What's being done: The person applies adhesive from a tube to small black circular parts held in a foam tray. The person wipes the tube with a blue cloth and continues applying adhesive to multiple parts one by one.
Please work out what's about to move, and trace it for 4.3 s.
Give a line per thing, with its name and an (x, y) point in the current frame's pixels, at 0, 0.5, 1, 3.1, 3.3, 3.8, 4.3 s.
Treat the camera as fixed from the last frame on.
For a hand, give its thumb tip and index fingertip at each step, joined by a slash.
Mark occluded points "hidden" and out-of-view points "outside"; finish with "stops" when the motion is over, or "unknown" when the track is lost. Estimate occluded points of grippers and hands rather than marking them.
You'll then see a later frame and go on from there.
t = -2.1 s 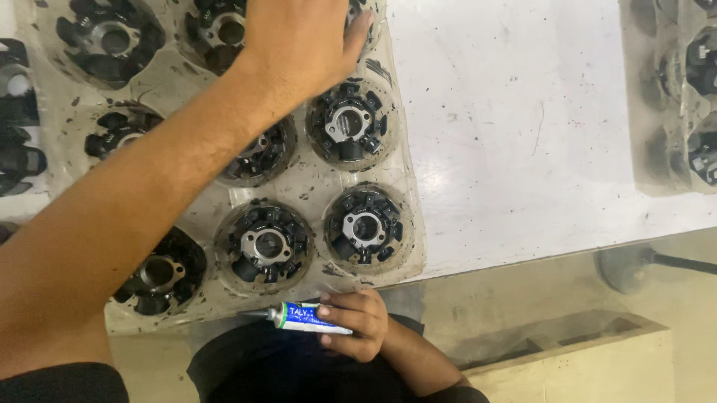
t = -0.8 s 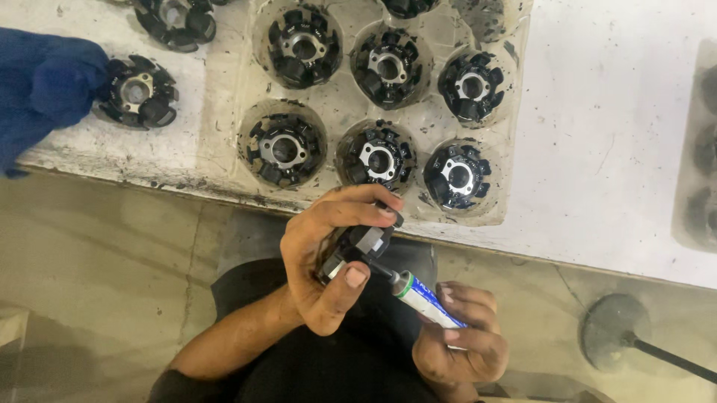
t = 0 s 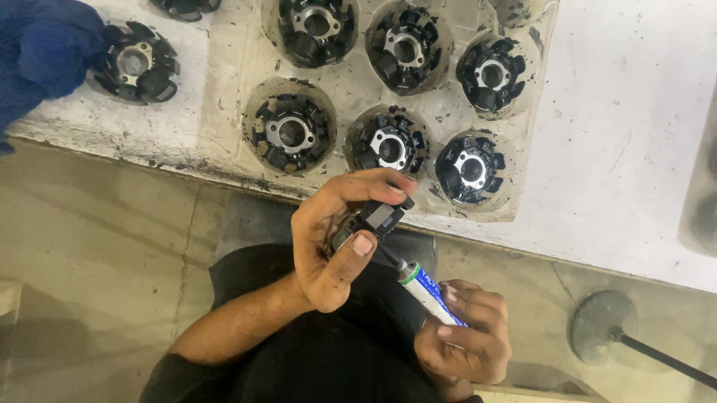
white and blue adhesive tube: (432, 299) (435, 294) (443, 289) (501, 242) (507, 240) (467, 303) (446, 314)
black circular stator with metal hub: (370, 224) (361, 215) (365, 218) hidden (519, 1) stops
black circular stator with metal hub: hidden hidden hidden hidden (464, 193) (370, 203) (384, 232)
left hand: (368, 234)/(388, 199) (312, 196)/(355, 169) (321, 195)/(362, 172) (594, 41)/(547, 40) (526, 207)/(490, 162) (345, 185)/(397, 156) (371, 265)/(399, 223)
right hand: (444, 297)/(452, 322) (440, 293)/(461, 318) (441, 282)/(466, 315) (500, 247)/(509, 268) (502, 246)/(512, 267) (467, 311)/(502, 330) (450, 316)/(486, 339)

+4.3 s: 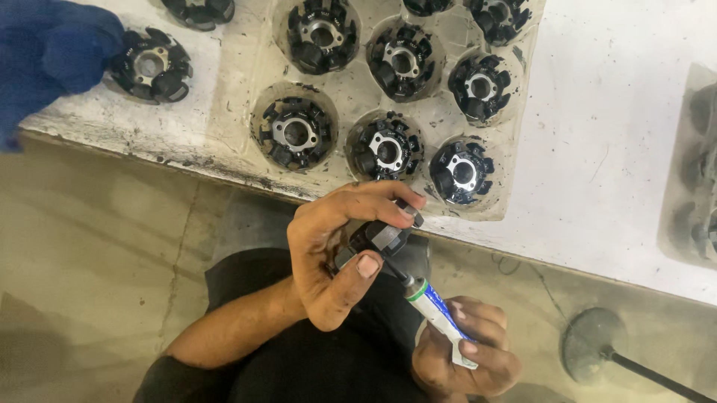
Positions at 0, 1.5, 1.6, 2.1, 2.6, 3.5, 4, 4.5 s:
white and blue adhesive tube: (438, 315) (445, 299) (439, 296) (442, 298) (452, 301) (499, 239) stops
black circular stator with metal hub: (379, 235) (368, 221) (367, 222) (366, 219) (365, 213) outside stops
left hand: (368, 255)/(395, 217) (325, 194)/(365, 173) (326, 195)/(366, 175) (328, 191)/(368, 176) (325, 177)/(371, 167) unknown
right hand: (442, 317)/(477, 339) (449, 299)/(484, 327) (444, 297)/(480, 325) (444, 297)/(480, 326) (455, 305)/(493, 329) (498, 247)/(519, 264) (501, 252)/(502, 252) (501, 248)/(519, 267)

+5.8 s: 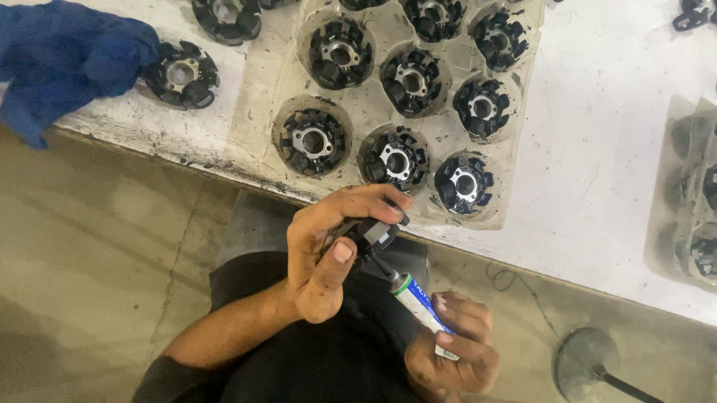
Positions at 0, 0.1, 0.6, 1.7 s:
white and blue adhesive tube: (421, 308) (420, 308) (421, 308) (431, 297)
black circular stator with metal hub: (370, 235) (369, 238) (369, 233) (359, 224)
left hand: (345, 243)/(386, 213) (348, 243)/(389, 215) (343, 228)/(384, 209) (321, 198)/(360, 182)
right hand: (433, 313)/(451, 332) (436, 315)/(449, 333) (433, 308)/(450, 336) (434, 296)/(463, 322)

